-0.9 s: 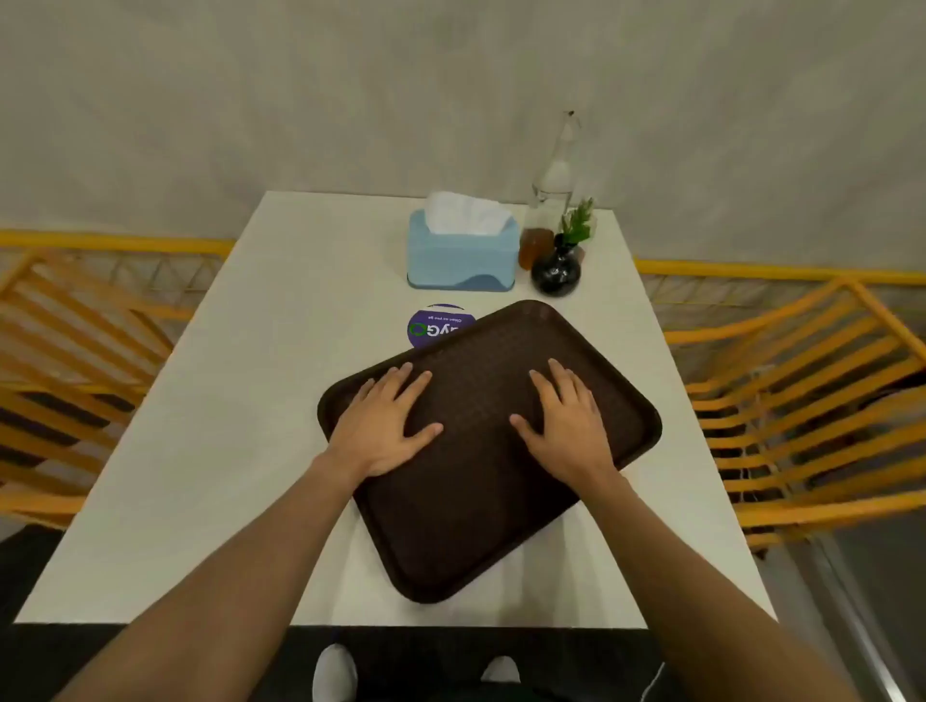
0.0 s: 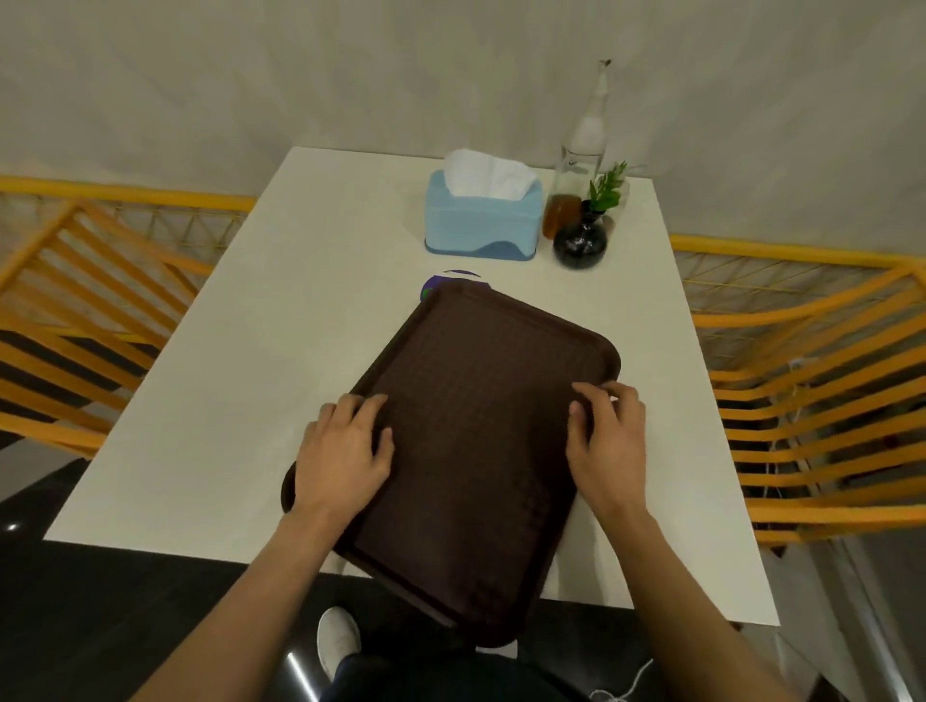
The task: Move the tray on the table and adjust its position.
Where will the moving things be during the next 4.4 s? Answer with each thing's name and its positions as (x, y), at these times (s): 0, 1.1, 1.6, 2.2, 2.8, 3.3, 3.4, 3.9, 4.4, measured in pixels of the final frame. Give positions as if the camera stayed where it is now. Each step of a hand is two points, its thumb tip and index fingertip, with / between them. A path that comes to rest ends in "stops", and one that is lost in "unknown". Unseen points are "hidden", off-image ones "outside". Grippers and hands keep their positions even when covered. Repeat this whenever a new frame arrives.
dark brown plastic tray: (463, 446) (352, 416) (343, 405) (307, 356) (300, 370) (309, 363) (308, 361) (311, 351) (302, 354)
left hand: (388, 430)/(379, 398) (229, 414)/(221, 371) (214, 398)/(209, 366) (185, 342)/(185, 316) (180, 377)/(169, 337) (193, 370)/(183, 330) (193, 368)/(183, 329) (196, 358)/(187, 320) (187, 343)/(178, 306)
right hand: (576, 406)/(579, 388) (442, 384)/(466, 360) (427, 406)/(445, 374) (381, 355)/(402, 329) (346, 391)/(393, 357) (348, 387)/(396, 355) (349, 384)/(397, 353) (352, 375)/(400, 344) (355, 356)/(411, 330)

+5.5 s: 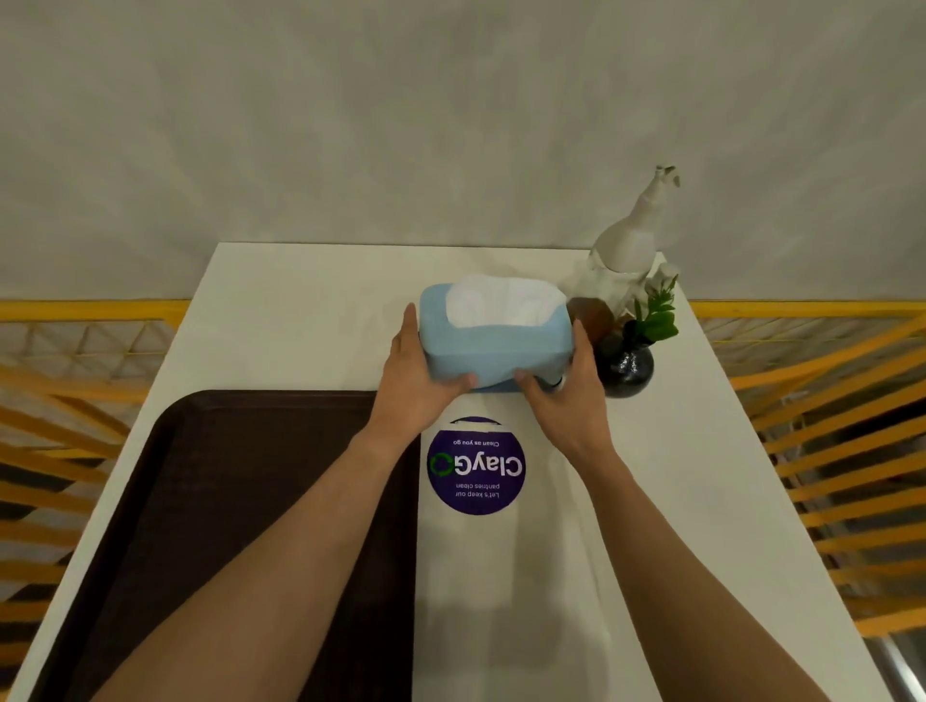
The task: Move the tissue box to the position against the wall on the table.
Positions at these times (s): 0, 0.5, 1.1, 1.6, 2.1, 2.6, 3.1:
light blue tissue box: (496, 336) (489, 329) (351, 294) (241, 288) (250, 278) (256, 252) (264, 244)
left hand: (481, 378)/(409, 305) (469, 366)/(432, 313) (324, 330)/(283, 268) (212, 320)/(176, 260) (225, 317)/(190, 255) (224, 288)/(189, 228) (228, 279)/(205, 243)
right hand: (519, 368)/(571, 318) (518, 367)/(557, 320) (389, 324)/(429, 275) (278, 313)/(320, 272) (273, 301)/(315, 263) (286, 278)/(327, 247) (302, 275)/(332, 256)

